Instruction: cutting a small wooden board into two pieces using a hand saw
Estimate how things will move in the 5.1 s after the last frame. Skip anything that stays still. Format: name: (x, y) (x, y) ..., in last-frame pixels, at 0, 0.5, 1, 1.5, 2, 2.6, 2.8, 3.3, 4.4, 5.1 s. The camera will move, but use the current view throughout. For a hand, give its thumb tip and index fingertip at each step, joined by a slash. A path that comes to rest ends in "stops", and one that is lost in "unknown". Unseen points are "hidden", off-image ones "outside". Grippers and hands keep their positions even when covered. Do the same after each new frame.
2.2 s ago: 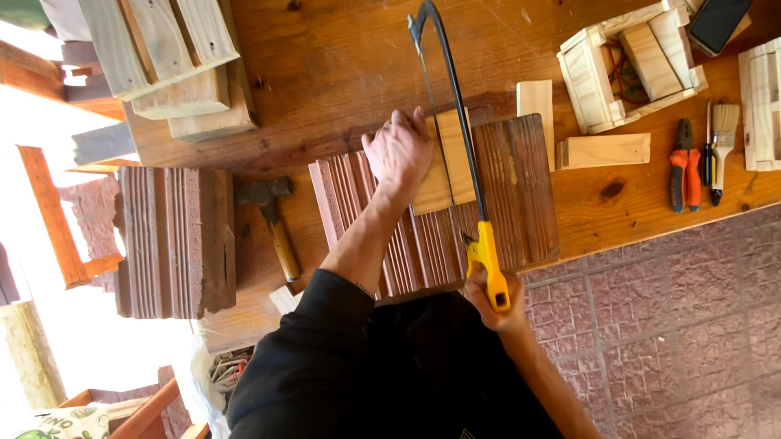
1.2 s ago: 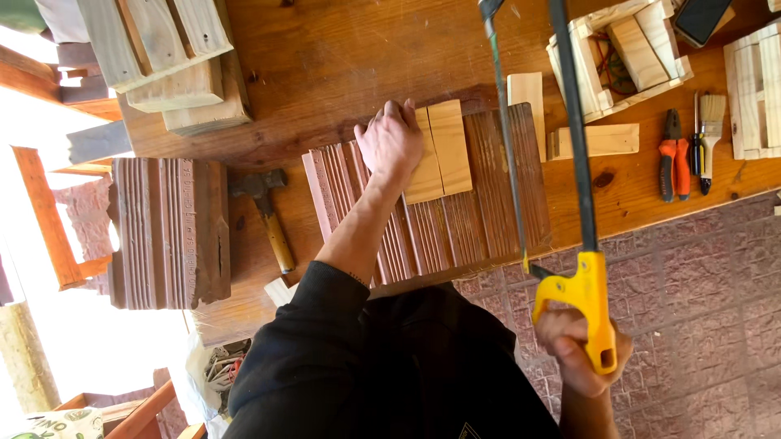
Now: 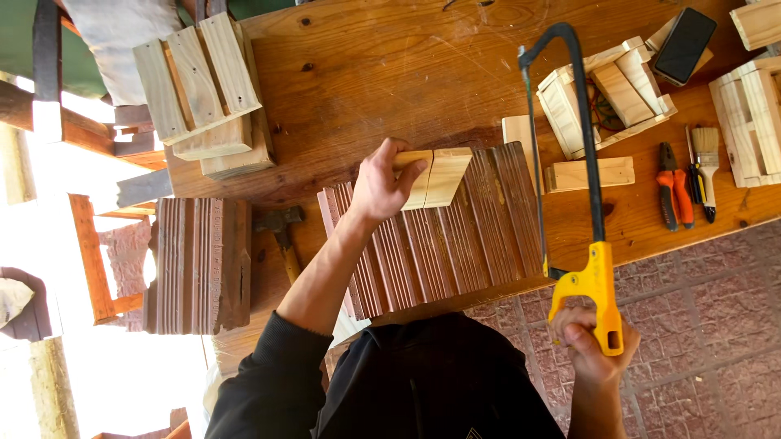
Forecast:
hacksaw with yellow handle: (594, 195) (549, 189) (488, 192) (466, 190) (463, 194) (449, 196) (461, 192) (449, 194) (430, 166) (437, 185)
small square wooden board with saw cut: (431, 178) (433, 177) (439, 181) (441, 178) (437, 182) (422, 183) (427, 182) (423, 182) (411, 179) (412, 181)
left hand: (424, 161)/(407, 152) (424, 169)/(407, 157) (430, 174)/(413, 164) (430, 174)/(419, 162) (450, 171)/(425, 175) (428, 154)/(419, 142) (426, 150)/(444, 120) (441, 155)/(436, 137) (409, 144)/(410, 135) (404, 149)/(402, 142)
right hand: (573, 329)/(571, 328) (549, 338)/(547, 348) (495, 340)/(492, 339) (465, 321)/(476, 330) (464, 318)/(476, 330) (453, 305)/(466, 320) (464, 306)/(471, 322) (456, 302)/(467, 315) (452, 277)/(470, 301) (457, 301)/(465, 310)

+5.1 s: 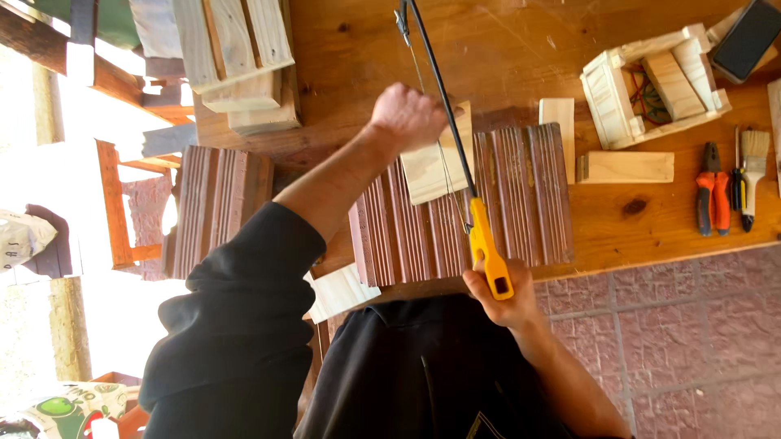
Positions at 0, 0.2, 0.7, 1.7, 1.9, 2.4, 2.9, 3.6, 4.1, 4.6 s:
hacksaw with yellow handle: (464, 161) (463, 188) (455, 174) (443, 124) (444, 127) (466, 156) (451, 137) (460, 81) (464, 125) (461, 128)
small square wooden board with saw cut: (437, 156) (433, 158) (431, 153) (438, 129) (440, 131) (441, 128) (443, 126) (453, 123) (456, 124) (433, 134)
left hand: (433, 121)/(430, 115) (439, 117)/(437, 100) (400, 110)/(387, 123) (422, 86)/(406, 107) (421, 80)/(410, 108) (423, 83)/(411, 106) (412, 79)/(408, 105) (439, 90)/(419, 102) (436, 82)/(422, 97) (421, 105)/(406, 118)
right hand: (471, 281)/(478, 291) (472, 305)/(488, 319) (461, 276)/(473, 293) (439, 247)/(453, 269) (439, 248)/(452, 267) (463, 269)/(472, 281) (446, 256)/(454, 268) (444, 174)/(455, 194) (440, 237)/(449, 247) (446, 241)/(449, 249)

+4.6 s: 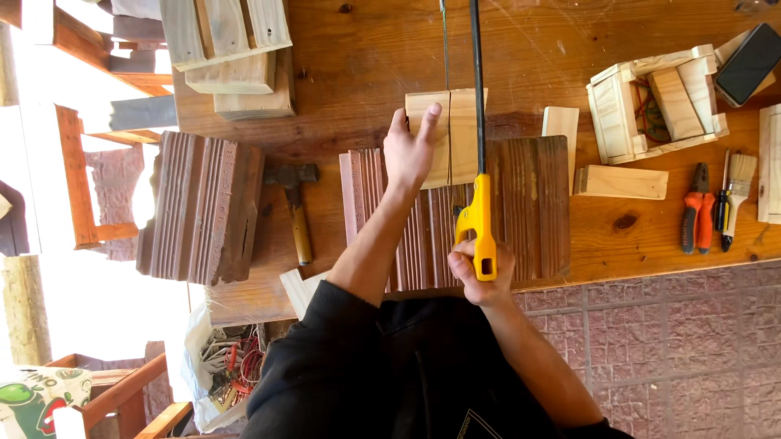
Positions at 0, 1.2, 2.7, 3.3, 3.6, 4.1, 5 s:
hacksaw with yellow handle: (481, 137) (476, 177) (500, 186) (502, 246) (489, 214) (491, 205) (479, 198)
small square wooden board with saw cut: (447, 138) (441, 126) (447, 121) (454, 155) (443, 157) (444, 159) (441, 150)
left hand: (438, 106)/(418, 117) (435, 100)/(411, 118) (440, 93)/(415, 103) (442, 113)/(424, 117) (429, 157)/(408, 122) (434, 151)/(401, 120) (432, 147)/(416, 116)
right hand: (455, 254)/(457, 262) (457, 311)/(470, 331) (489, 343)/(506, 358) (488, 387)/(511, 399) (474, 351)/(487, 368) (482, 324)/(503, 315) (475, 311)/(489, 324)

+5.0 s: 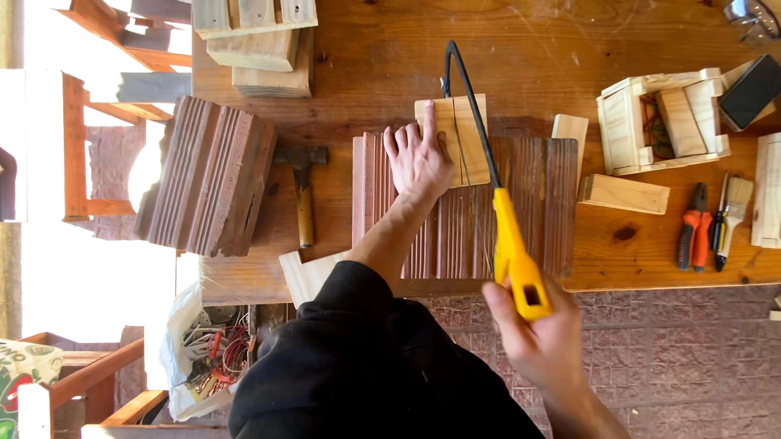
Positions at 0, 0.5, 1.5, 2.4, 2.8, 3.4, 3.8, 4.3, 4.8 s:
hacksaw with yellow handle: (494, 177) (459, 70) (473, 54) (480, 188) (497, 186) (485, 74) (505, 198) (467, 81) (483, 209)
left hand: (444, 137)/(431, 105) (445, 137)/(432, 103) (445, 136)/(427, 101) (437, 109)/(414, 100) (438, 104)/(427, 104) (441, 93)/(435, 102) (437, 104)/(435, 116) (437, 96)/(427, 98) (438, 97)/(435, 109)
right hand: (483, 290)/(495, 305) (450, 165)/(457, 185) (469, 138)/(467, 161) (464, 300)/(470, 310) (487, 305)/(490, 334) (466, 164)/(469, 177) (485, 315)/(490, 346) (454, 168)/(461, 190) (460, 316)/(472, 334)

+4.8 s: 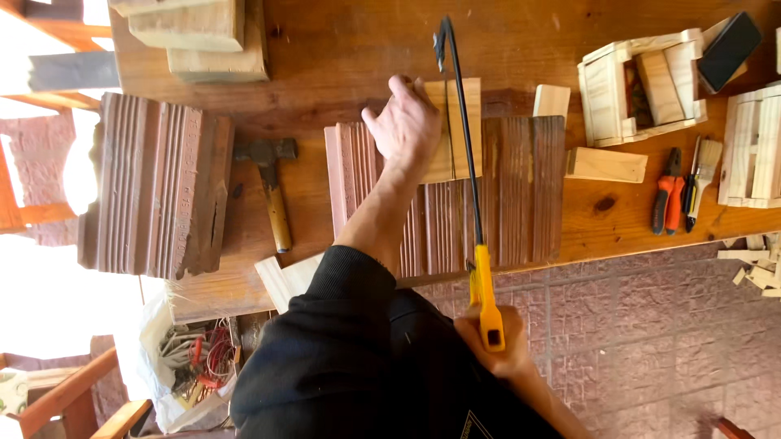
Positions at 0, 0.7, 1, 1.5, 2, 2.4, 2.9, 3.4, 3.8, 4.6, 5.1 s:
hacksaw with yellow handle: (475, 201) (452, 275) (339, 339) (193, 349) (173, 354) (108, 383) (59, 347) (98, 385) (56, 324) (95, 323) (109, 359)
small square wooden board with saw cut: (447, 130) (355, 191) (265, 280) (187, 305) (183, 298) (171, 299) (173, 296) (174, 292) (175, 287) (174, 287) (188, 283)
left hand: (418, 77)/(414, 90) (361, 222)/(360, 192) (282, 303)/(281, 283) (206, 312)/(204, 327) (174, 321)/(195, 306) (154, 310)/(192, 304) (156, 303)/(192, 302) (160, 300)/(192, 301) (160, 296)/(193, 298) (162, 294)/(194, 299) (172, 292)/(200, 298)
right hand: (459, 316)/(472, 334) (494, 433)/(506, 429) outside (276, 397)/(294, 391) (249, 406)/(272, 398) outside/(209, 415) (131, 359)/(147, 367) (172, 432)/outside (131, 340)/(151, 345) (168, 349)/(187, 358) (171, 408)/(188, 418)

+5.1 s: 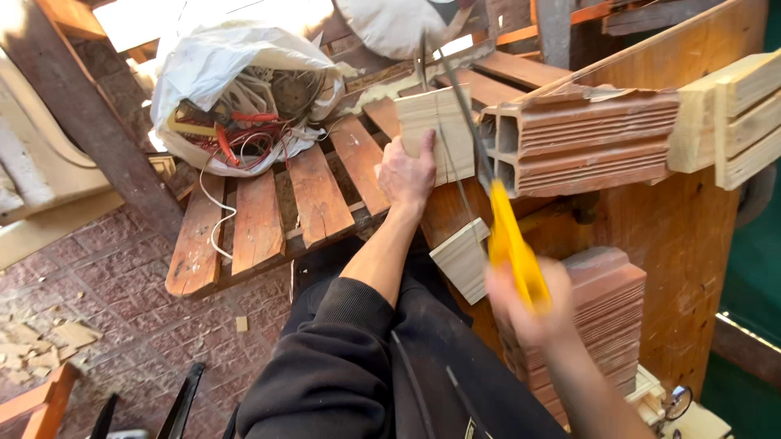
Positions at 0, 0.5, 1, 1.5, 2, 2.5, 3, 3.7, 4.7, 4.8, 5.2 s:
hacksaw with yellow handle: (492, 177) (485, 188) (428, 111) (502, 218) (472, 153) (434, 117) (477, 190) (469, 94) (458, 123) (462, 94) (461, 118)
right hand: (479, 275)/(504, 312) (481, 283)/(496, 319) (421, 199)/(436, 222) (493, 322)/(509, 369) (455, 249)/(466, 277) (421, 206)/(441, 233) (463, 278)/(482, 309) (444, 184)/(456, 221) (445, 212)/(459, 241) (438, 196)/(451, 222) (441, 211)/(457, 237)

